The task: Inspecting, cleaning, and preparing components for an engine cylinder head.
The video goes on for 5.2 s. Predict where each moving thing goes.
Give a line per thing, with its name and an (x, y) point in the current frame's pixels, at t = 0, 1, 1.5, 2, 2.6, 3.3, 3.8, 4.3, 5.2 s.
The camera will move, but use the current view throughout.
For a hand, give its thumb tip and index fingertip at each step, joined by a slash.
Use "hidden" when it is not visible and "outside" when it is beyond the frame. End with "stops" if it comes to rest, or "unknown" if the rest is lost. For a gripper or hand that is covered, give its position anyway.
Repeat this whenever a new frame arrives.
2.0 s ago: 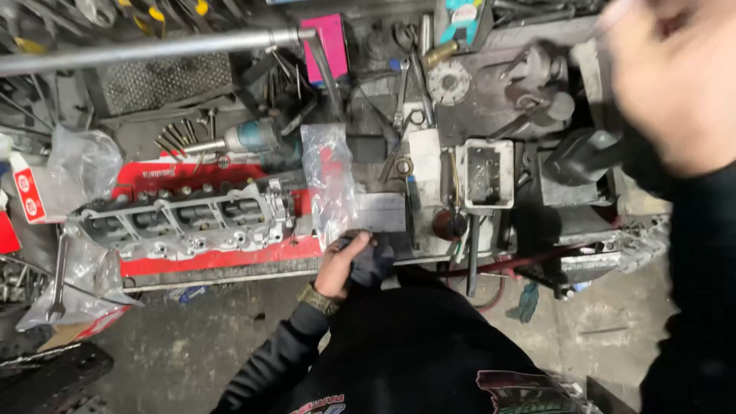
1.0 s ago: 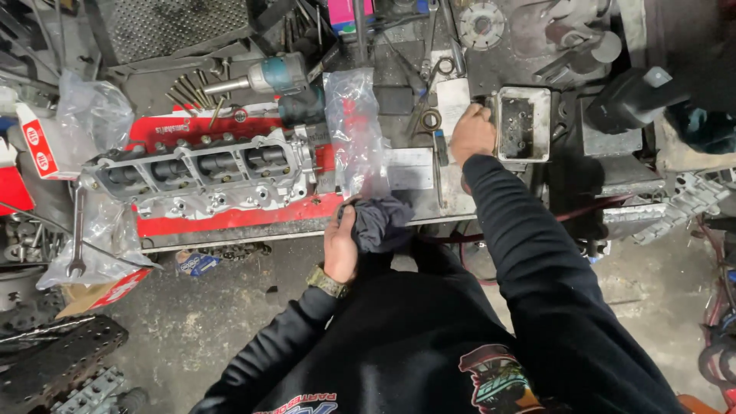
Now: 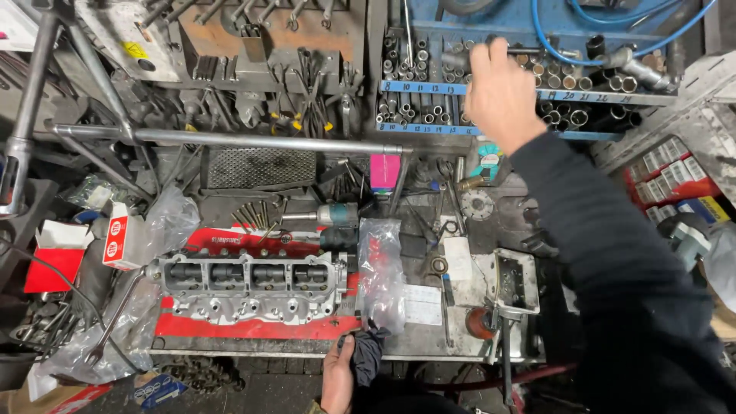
dark gray cleaning rag: (367, 354) (378, 371) (386, 356) (377, 341) (439, 294) (430, 286) (415, 297) (436, 304) (380, 364)
screwdriver with black and blue handle: (423, 227) (423, 227) (423, 227) (436, 234) (450, 286) (438, 268) (422, 309) (445, 322) (454, 295)
flat file with brownish handle: (435, 245) (432, 258) (450, 254) (451, 250) stops
left hand: (349, 340)/(361, 337) (357, 342)/(370, 342) (385, 372)/(381, 361) (355, 348)/(363, 338) (442, 286)/(435, 284) (440, 275)/(432, 284) (417, 295)/(420, 312) (444, 297)/(444, 330) (365, 348)/(380, 355)
right hand: (481, 75)/(483, 55) (432, 260)/(438, 270) (451, 256)/(462, 249) (428, 246)/(437, 252) (439, 322)/(449, 331) (443, 325)/(450, 322) (420, 325)/(415, 316) (456, 280)/(446, 290) (455, 248)/(456, 245)

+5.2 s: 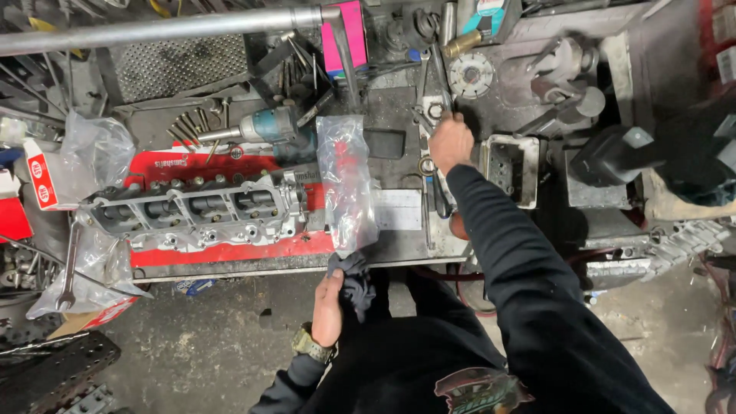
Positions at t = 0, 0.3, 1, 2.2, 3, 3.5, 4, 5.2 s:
dark gray cleaning rag: (354, 285) (343, 284) (397, 179) (382, 244) (396, 222) (368, 258) (374, 250) (398, 203)
long steel ratchet handle: (443, 76) (436, 53) (402, 141) outside hidden hidden hidden hidden
steel combination wrench: (421, 85) (421, 85) (421, 85) (421, 85) (421, 85) (421, 85) (421, 85) (422, 209)
brass cylinder: (462, 44) (462, 44) (462, 44) (462, 44) (470, 25) (491, 15) (505, 7) (502, 18)
left hand: (336, 273)/(355, 275) (320, 278)/(347, 277) (389, 169)/(383, 161) (385, 232)/(385, 215) (377, 202)/(399, 200) (349, 243)/(368, 241) (356, 232)/(379, 233) (399, 178)/(406, 195)
right hand: (444, 130)/(446, 125) (447, 100)/(453, 102) (415, 165)/(414, 185) (544, 5)/(525, 15) (481, 29)/(477, 13) (492, 32)/(493, 12) (510, 19)/(519, 24) (430, 221)/(432, 222)

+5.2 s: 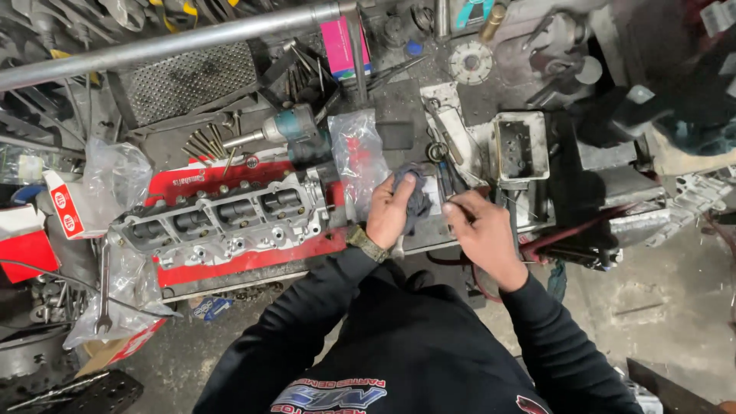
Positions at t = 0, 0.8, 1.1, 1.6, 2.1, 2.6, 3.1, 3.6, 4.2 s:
dark gray cleaning rag: (413, 193) (430, 326) (319, 316) (205, 296) (154, 304) (151, 295) (124, 223) (309, 243) (326, 250)
flat file with brownish handle: (445, 135) (445, 135) (445, 135) (445, 135) (445, 135) (445, 135) (445, 135) (445, 135) (448, 120)
steel combination wrench: (435, 201) (431, 275) (373, 247) (267, 161) (110, 25) (120, 11) hidden hidden hidden
left hand: (412, 169)/(419, 185) (429, 331)/(433, 267) (325, 316)/(316, 262) (205, 295)/(193, 251) (155, 302)/(145, 272) (155, 296)/(147, 266) (108, 225)/(108, 190) (287, 205)/(311, 203) (307, 226)/(327, 220)
right hand: (446, 205)/(447, 207) (431, 288)/(429, 290) (386, 234)/(383, 245) (192, 140)/(198, 145) (56, 40)/(56, 39) (61, 22)/(71, 25) (234, 235)/(225, 213) (412, 182)/(413, 173) (453, 151)/(467, 143)

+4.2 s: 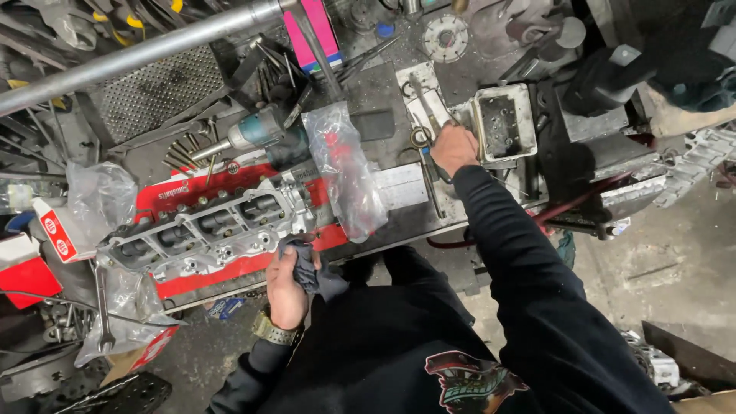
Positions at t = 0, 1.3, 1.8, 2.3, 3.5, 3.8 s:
dark gray cleaning rag: (312, 269) (368, 237) (430, 222) (450, 212) (510, 187) (473, 161)
flat file with brownish handle: (429, 112) (662, 168) (683, 130) hidden hidden hidden
hammer with dark handle: (505, 213) (505, 213) (505, 213) (505, 213) (526, 140) (501, 119)
left hand: (289, 248)/(309, 238) (354, 212)/(372, 207) (417, 198)/(432, 195) (434, 202)/(439, 182) (541, 175)/(535, 179) (496, 171)/(483, 157)
right hand: (439, 143)/(452, 133) (660, 202)/(673, 208) (677, 136)/(690, 141) (533, 212)/(548, 214) (491, 248)/(562, 175) (486, 144)/(477, 143)

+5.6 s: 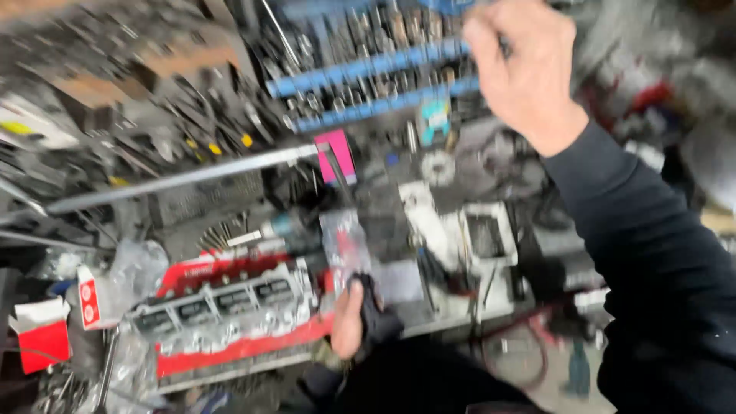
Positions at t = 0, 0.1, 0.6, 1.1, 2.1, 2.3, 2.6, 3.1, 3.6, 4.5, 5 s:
dark gray cleaning rag: (374, 313) (366, 314) (377, 348) (355, 351) (361, 364) (364, 363) (362, 334) (360, 347) (343, 360) (360, 350) (343, 280)
screwdriver with black and blue handle: (438, 276) (438, 276) (438, 276) (438, 276) (438, 276) (438, 276) (426, 276) (444, 296) (448, 308) stops
orange oil can: (462, 283) (462, 283) (462, 283) (490, 302) (457, 205) (456, 197) stops
brass-colored seal ring: (415, 255) (415, 255) (415, 255) (415, 255) (415, 255) (415, 255) (415, 255) (415, 255) (418, 244) (422, 203) (411, 315)
dark seal ring: (408, 216) (408, 216) (408, 216) (408, 216) (408, 216) (408, 216) (408, 216) (408, 216) (408, 216) (414, 199) (412, 308)
left hand: (355, 285)/(373, 296) (349, 287)/(371, 296) (374, 317)/(388, 325) (350, 324)/(366, 331) (343, 336)/(361, 339) (344, 333)/(366, 336) (351, 319)/(358, 308) (352, 329)/(360, 321) (329, 341)/(338, 339) (353, 332)/(360, 333) (401, 303)/(402, 293)
right hand: (464, 93)/(465, 101) (463, 192)/(481, 210) (456, 336)/(483, 327) (499, 313)/(511, 289) (456, 198)/(481, 191) (433, 201)/(457, 195) (426, 291)/(431, 288) (438, 303)/(451, 299) (415, 252)/(419, 248) (416, 210)/(417, 206) (407, 323)/(409, 315)

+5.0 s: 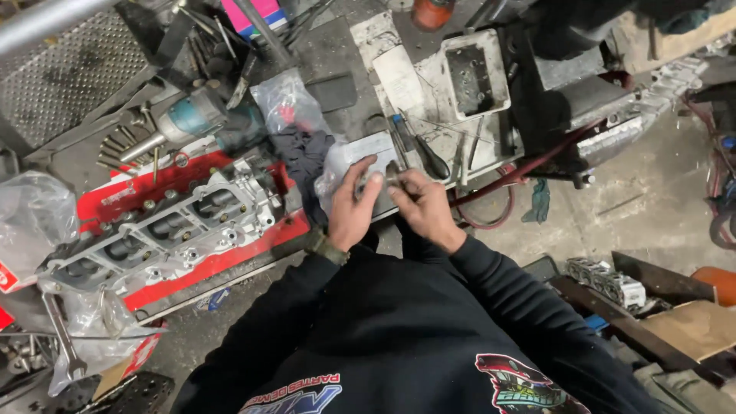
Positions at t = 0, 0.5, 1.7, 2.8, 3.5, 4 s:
dark gray cleaning rag: (302, 161) (302, 161) (302, 161) (302, 161) (303, 150) (327, 204)
brass-colored seal ring: (391, 182) (365, 208) (368, 193) (365, 194) hidden hidden
dark seal ring: (392, 175) (364, 210) (368, 195) hidden hidden hidden
bunch of thin metal rods: (449, 127) (449, 127) (381, 190) (369, 185) (308, 206) (326, 249)
left hand: (378, 173)/(378, 159) (373, 181)/(379, 185) (374, 167)/(389, 165) (376, 168)/(384, 169) (323, 188)/(328, 185) (334, 199)/(340, 196)
right hand: (388, 192)/(389, 182) (481, 144)/(484, 137) (433, 130)/(433, 132) (375, 150)/(373, 147) (321, 159)/(327, 150) (350, 172)/(352, 158)

